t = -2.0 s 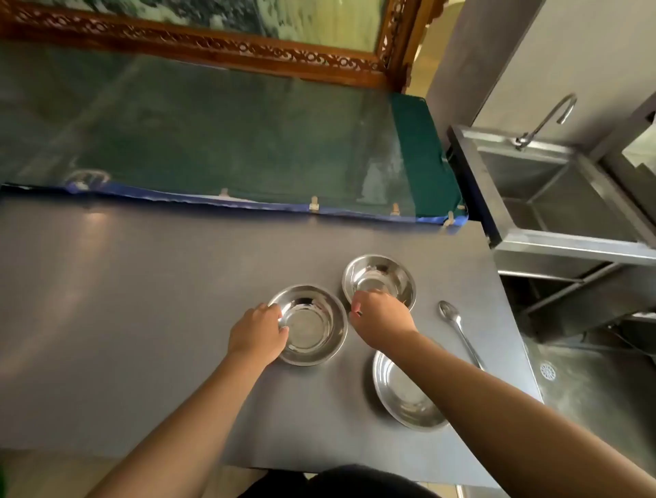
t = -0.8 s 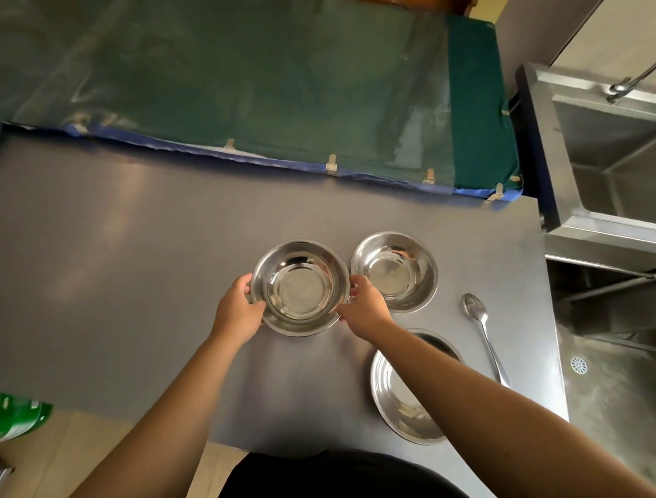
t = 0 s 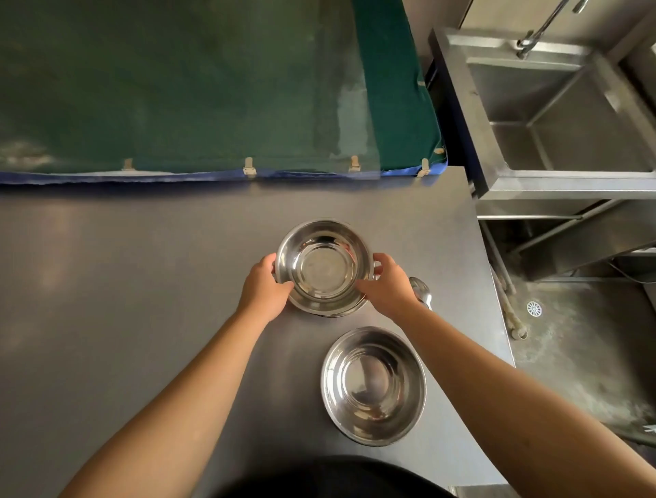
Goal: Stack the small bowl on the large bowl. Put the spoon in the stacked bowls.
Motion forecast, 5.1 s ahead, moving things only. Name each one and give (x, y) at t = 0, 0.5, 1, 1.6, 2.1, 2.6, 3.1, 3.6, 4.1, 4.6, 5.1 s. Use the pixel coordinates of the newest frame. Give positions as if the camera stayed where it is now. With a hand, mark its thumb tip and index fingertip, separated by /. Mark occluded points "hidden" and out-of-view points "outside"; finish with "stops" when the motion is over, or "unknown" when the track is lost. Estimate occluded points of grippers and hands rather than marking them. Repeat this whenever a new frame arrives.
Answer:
small steel bowl: (324, 266) (331, 269) (330, 272) (346, 290) (371, 357) (371, 381) (362, 359) (354, 336) stops
steel spoon: (422, 295) (422, 295) (422, 295) (422, 295) (422, 295) (422, 295) (422, 295) (422, 295) (426, 304) (421, 319) (397, 333)
left hand: (290, 283)/(285, 257) (301, 286)/(293, 261) (301, 276)/(299, 272) (311, 291)/(311, 277) (333, 354)/(329, 333) (336, 386)/(330, 352) (318, 362)/(318, 327) (306, 343)/(307, 308) (305, 349)/(299, 317) (312, 354)/(299, 321) (319, 353)/(313, 327)
right hand: (355, 282)/(368, 259) (364, 274)/(375, 261) (369, 278)/(376, 261) (390, 301)/(395, 280) (418, 383)/(425, 356) (412, 404)/(423, 376) (407, 385)/(406, 358) (402, 339)/(409, 322) (441, 329)/(436, 310) (436, 341)/(433, 338) (402, 344)/(401, 345)

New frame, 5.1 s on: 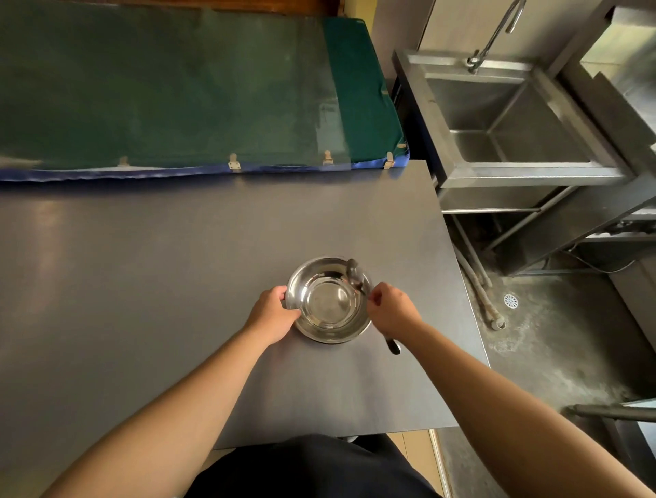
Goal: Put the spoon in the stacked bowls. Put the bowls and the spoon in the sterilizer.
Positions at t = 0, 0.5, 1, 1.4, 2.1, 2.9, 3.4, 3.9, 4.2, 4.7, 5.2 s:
small steel bowl: (329, 300) (329, 300) (329, 300) (329, 300) (334, 302) (521, 354) outside outside hidden hidden hidden
steel spoon: (370, 301) (330, 309) (341, 309) (350, 316) (348, 321) (496, 378) outside outside hidden hidden hidden
left hand: (297, 311)/(292, 291) (297, 319)/(289, 294) (302, 315)/(291, 294) (308, 309)/(294, 287) (289, 309)/(296, 297) (471, 320)/(488, 301) outside outside unknown
right hand: (371, 301)/(371, 302) (345, 313)/(343, 312) (351, 309)/(345, 307) (352, 297)/(350, 289) (383, 308)/(374, 294) (577, 416)/(582, 386) outside unknown

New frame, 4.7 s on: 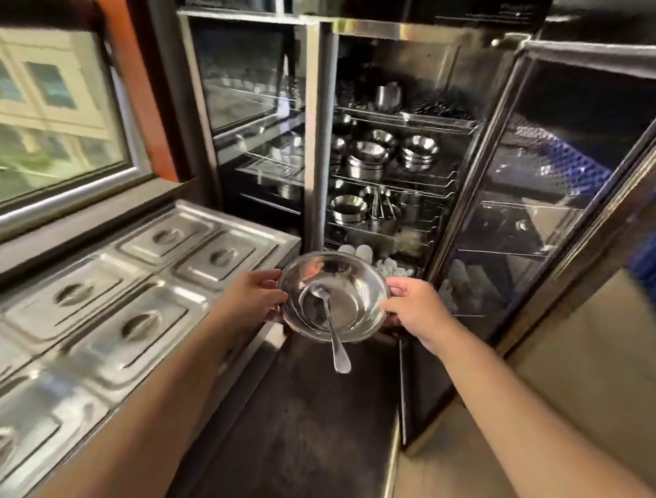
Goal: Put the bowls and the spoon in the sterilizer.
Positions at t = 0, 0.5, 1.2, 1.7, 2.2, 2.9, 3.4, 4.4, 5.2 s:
small steel bowl: (333, 296) (385, 210) (411, 168) (424, 168) (425, 176) stops
steel spoon: (331, 325) (382, 227) (409, 179) (421, 178) (423, 185) (423, 187) (425, 183) (402, 209) (390, 219)
left hand: (284, 300)/(291, 278) (352, 207)/(358, 195) (386, 163)/(394, 155) (404, 161)/(409, 161) (406, 173)/(411, 164) (401, 178)/(399, 172) (388, 194)/(388, 185) (385, 204)/(387, 185) (384, 202)/(388, 182)
right hand: (380, 309)/(371, 292) (418, 217)/(418, 203) (437, 176)/(438, 169) (445, 174)/(445, 173) (444, 180)/(453, 177) (433, 173)/(440, 166) (424, 184)/(424, 184) (404, 213)/(403, 216) (393, 218)/(392, 220)

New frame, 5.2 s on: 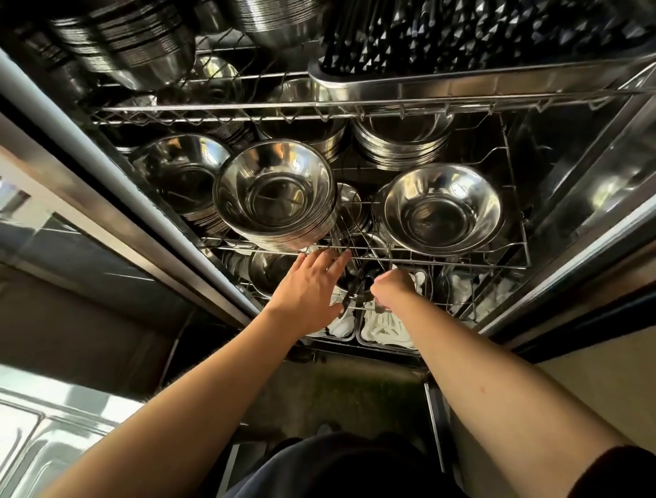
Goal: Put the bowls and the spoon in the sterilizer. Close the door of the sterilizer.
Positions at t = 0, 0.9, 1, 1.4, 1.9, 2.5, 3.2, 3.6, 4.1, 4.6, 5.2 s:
small steel bowl: (442, 208) (442, 208) (442, 208) (437, 205) (428, 209) (399, 213) (393, 213) stops
left hand: (347, 299)/(346, 242) (361, 283)/(353, 246) (374, 273)/(368, 238) (427, 247)/(415, 188) (414, 254)/(400, 204) (385, 257)/(376, 211) (391, 261)/(378, 207) (381, 258)/(367, 212) (371, 254)/(365, 213) (435, 309)/(440, 249) unknown
right hand: (377, 291)/(376, 290) (392, 283)/(391, 277) (403, 273)/(405, 269) (425, 250)/(484, 187) (423, 260)/(480, 194) (394, 263)/(445, 190) (396, 265)/(434, 188) (387, 264)/(430, 205) (405, 254)/(439, 213) (546, 384)/(587, 326) unknown

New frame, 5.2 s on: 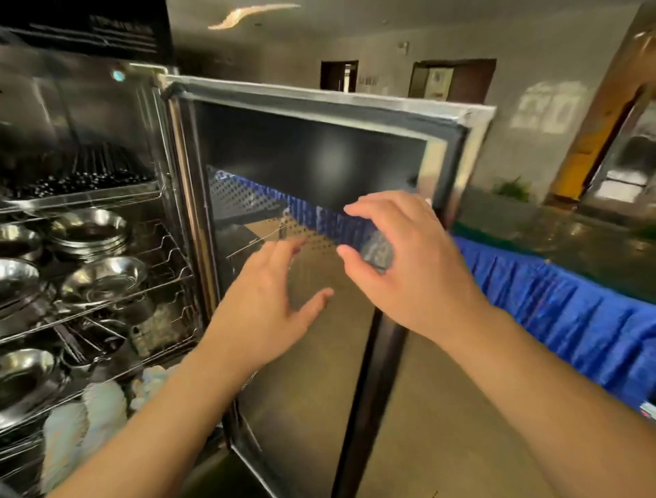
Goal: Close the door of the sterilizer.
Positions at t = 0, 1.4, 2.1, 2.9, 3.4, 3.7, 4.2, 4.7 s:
glass sterilizer door: (313, 282) (223, 347) (114, 348) (97, 284) (105, 256) (97, 249) (91, 244) (81, 248)
left hand: (330, 294)/(305, 236) (267, 413)/(207, 319) outside outside outside outside outside outside
right hand: (346, 247)/(352, 210) (292, 354)/(279, 270) outside/(37, 460) outside outside outside outside outside

